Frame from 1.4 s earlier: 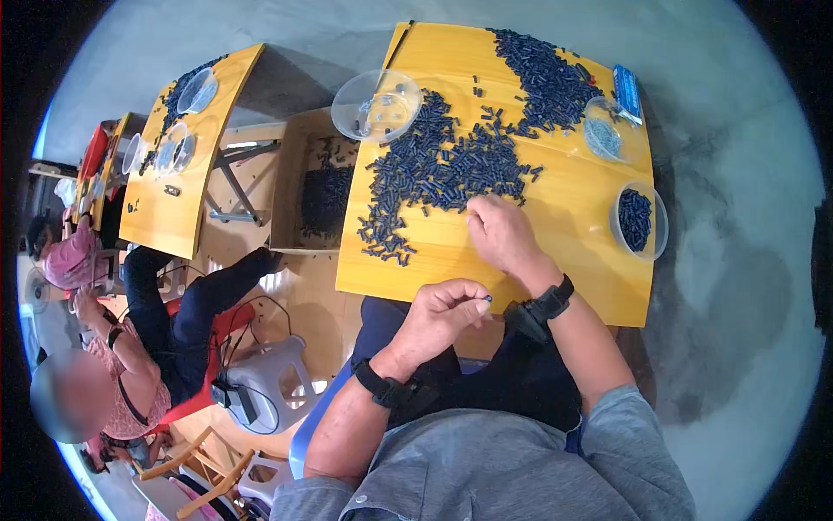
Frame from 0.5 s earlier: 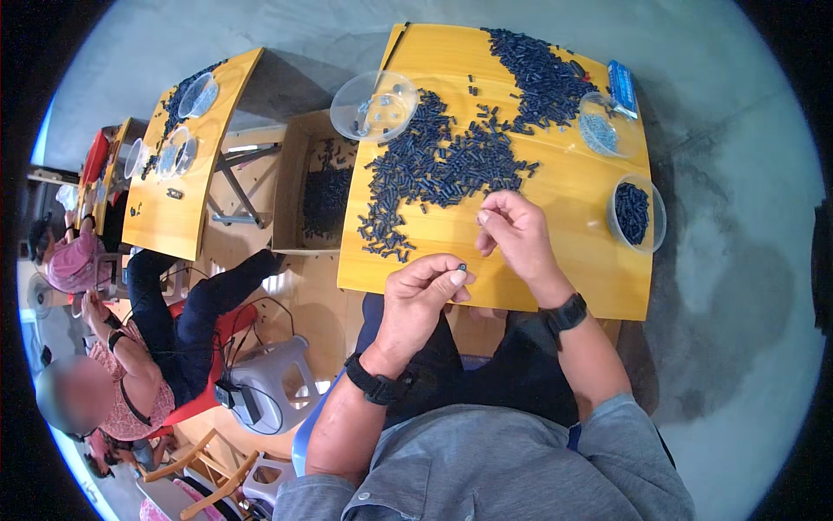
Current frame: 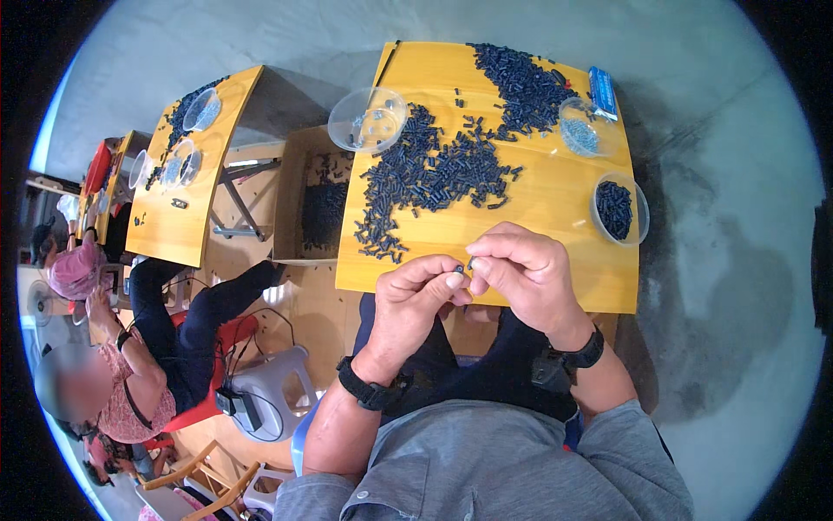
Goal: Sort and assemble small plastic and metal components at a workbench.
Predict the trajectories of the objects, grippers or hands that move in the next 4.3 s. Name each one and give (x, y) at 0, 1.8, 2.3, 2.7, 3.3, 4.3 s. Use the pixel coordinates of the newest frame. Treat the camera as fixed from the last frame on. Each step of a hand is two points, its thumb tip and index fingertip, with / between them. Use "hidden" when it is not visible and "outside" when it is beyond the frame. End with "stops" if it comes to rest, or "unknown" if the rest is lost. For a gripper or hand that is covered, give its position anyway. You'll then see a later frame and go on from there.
dark blue plastic sleeve: (459, 268) (473, 268) (484, 280) (485, 289) hidden hidden
small dark plastic insert: (470, 264) (479, 262) (488, 273) (488, 287) hidden hidden
left hand: (455, 275)/(460, 267) (469, 279)/(474, 271) (481, 290)/(487, 280) (485, 297)/(495, 293) (467, 297)/(481, 289) (446, 253)/(449, 253)
right hand: (481, 263)/(473, 255) (493, 263)/(481, 264) (498, 243)/(482, 299) (486, 260)/(492, 312) (464, 274)/(477, 310) (569, 202)/(571, 203)

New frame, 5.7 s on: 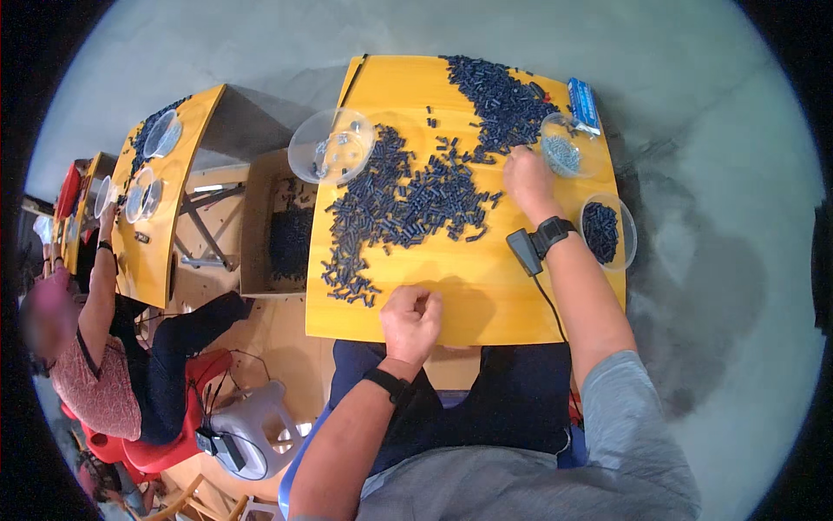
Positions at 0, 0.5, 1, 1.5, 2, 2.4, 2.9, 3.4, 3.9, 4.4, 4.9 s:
dark blue plastic sleeve: hidden hidden hidden (445, 241) (449, 268) (458, 278) (465, 283) (468, 281) (461, 274) (439, 270) (464, 296)
tiny metal component: hidden hidden hidden hidden hidden (470, 272) hidden hidden hidden (472, 266) (475, 290)
left hand: (435, 295)/(429, 297) (442, 274)/(441, 273) (450, 237)/(437, 233) (446, 247)/(440, 243) (452, 274)/(448, 268) (458, 288)/(453, 279) (468, 292)/(461, 283) (469, 292)/(462, 280) (465, 286)/(461, 274) (441, 278)/(443, 274) (458, 304)/(463, 295)
right hand: (514, 158)/(516, 162) (524, 188)/(524, 185) (514, 219)/(512, 212) (511, 219)/(509, 212) (514, 233)/(510, 227) (484, 269)/(478, 271) (478, 272)/(475, 276) (478, 269)/(476, 273) (475, 268)/(472, 273) (486, 262)/(479, 265) (494, 280)/(483, 287)

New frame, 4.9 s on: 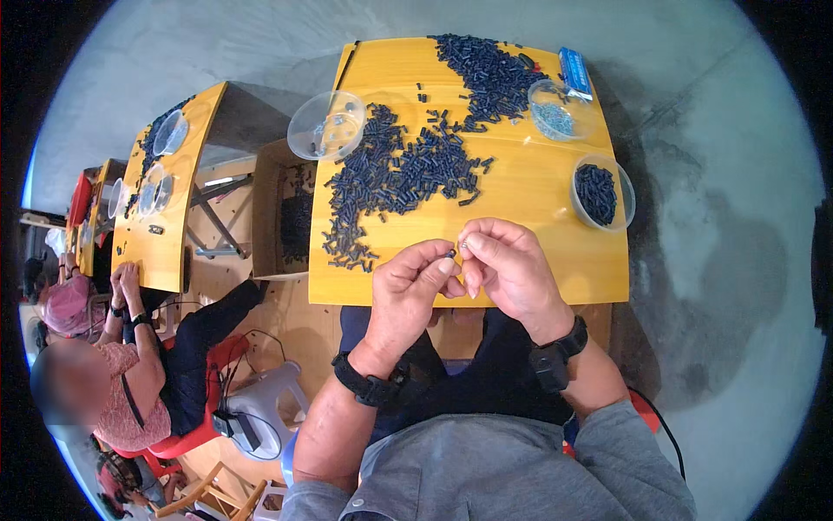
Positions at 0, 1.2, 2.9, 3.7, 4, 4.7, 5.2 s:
dark blue plastic sleeve: (450, 254) (449, 269) (449, 284) (439, 277) (443, 279) (439, 273) (442, 279)
small dark plastic insert: (474, 195) (474, 195) hidden (446, 271) (445, 274) (438, 270) (444, 266)
left hand: (445, 262)/(450, 253) (447, 277)/(452, 276) (444, 291)/(451, 288) (436, 287)/(442, 278) (436, 289)/(443, 281) stops
right hand: (476, 235)/(466, 242) (463, 273)/(460, 266) (477, 202)/(475, 198) (458, 266)/(451, 264) (456, 271)/(449, 269) (453, 268)/(453, 271) (451, 274)/(452, 276)

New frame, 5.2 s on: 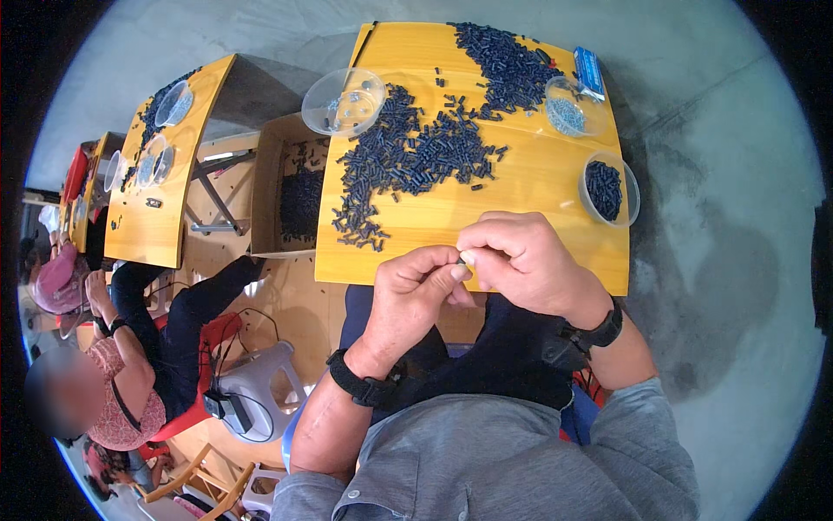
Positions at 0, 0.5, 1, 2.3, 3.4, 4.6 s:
dark blue plastic sleeve: (461, 260) (468, 252) (478, 261) hidden hidden hidden
dark blue plastic sleeve: (478, 186) (478, 186) (478, 186) (478, 186) (476, 186) (453, 235)
left hand: (460, 268)/(466, 263) (461, 265)/(467, 258) (474, 272)/(483, 263) (460, 264)/(475, 261) (430, 246)/(432, 246) (451, 245)/(456, 239)
right hand: (474, 255)/(475, 257) (488, 225)/(476, 243) (491, 216)/(476, 285) (459, 242)/(468, 280) (483, 193)/(483, 184) (463, 240)/(457, 242)

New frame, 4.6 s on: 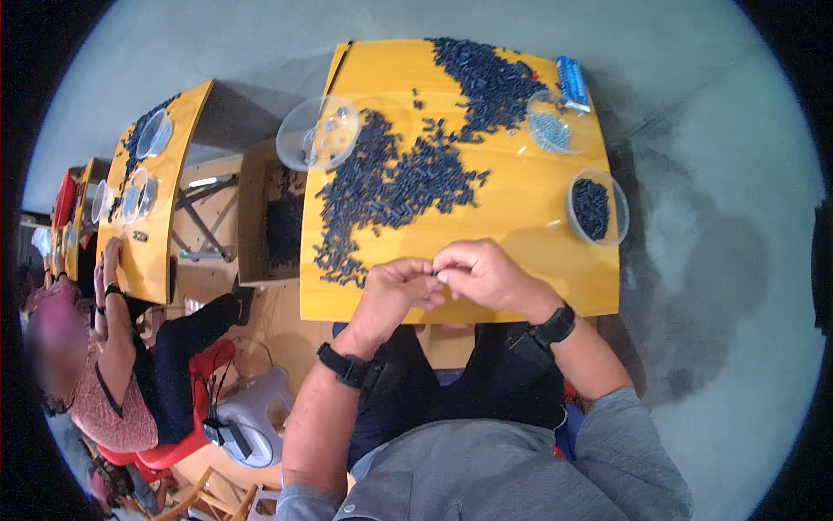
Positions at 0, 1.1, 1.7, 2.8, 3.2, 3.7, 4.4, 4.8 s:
dark blue plastic sleeve: (435, 274) (434, 274) (432, 273) (414, 262) (410, 260) (411, 259) (412, 262) (437, 271)
small dark plastic insert: hidden hidden hidden (482, 176) (482, 176) (484, 174) (466, 218) (446, 264)
left hand: (434, 280)/(439, 272) (433, 281)/(436, 272) (430, 281)/(430, 264) (417, 268)/(421, 263) (412, 267)/(416, 261) (412, 268)/(416, 261) (412, 271)/(415, 263) (435, 282)/(438, 274)
right hand: (446, 275)/(440, 277) (451, 278)/(444, 272) (445, 273)/(441, 270) (502, 182)/(499, 176) (496, 185)/(493, 181) (497, 176)/(494, 170) (499, 193)/(498, 194) (461, 259)/(455, 262)

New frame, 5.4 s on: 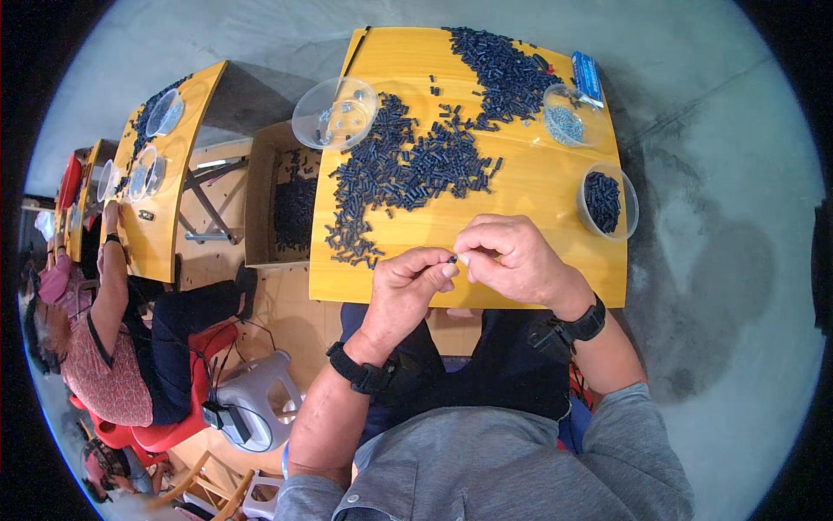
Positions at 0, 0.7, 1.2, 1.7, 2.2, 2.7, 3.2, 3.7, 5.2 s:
dark blue plastic sleeve: (452, 259) (450, 257) (442, 255) (435, 254) (433, 251) (434, 251) (430, 250) (443, 248) (463, 277)
small dark plastic insert: hidden hidden hidden hidden hidden (493, 173) (485, 192) (474, 219) hidden
left hand: (450, 269)/(454, 261) (448, 266)/(453, 259) (449, 270)/(454, 266) (434, 262)/(437, 258) (433, 258)/(436, 255) (432, 257)/(434, 254) (429, 256)/(432, 253) (438, 256)/(443, 250) (461, 283)/(468, 278)
right hand: (469, 257)/(467, 257) (463, 263)/(459, 260) (468, 263)/(461, 260) (502, 163)/(512, 170) (550, 163)/(555, 169) (514, 175)/(506, 166) (501, 178)/(501, 176) (484, 220)/(477, 219) (470, 264)/(468, 275)

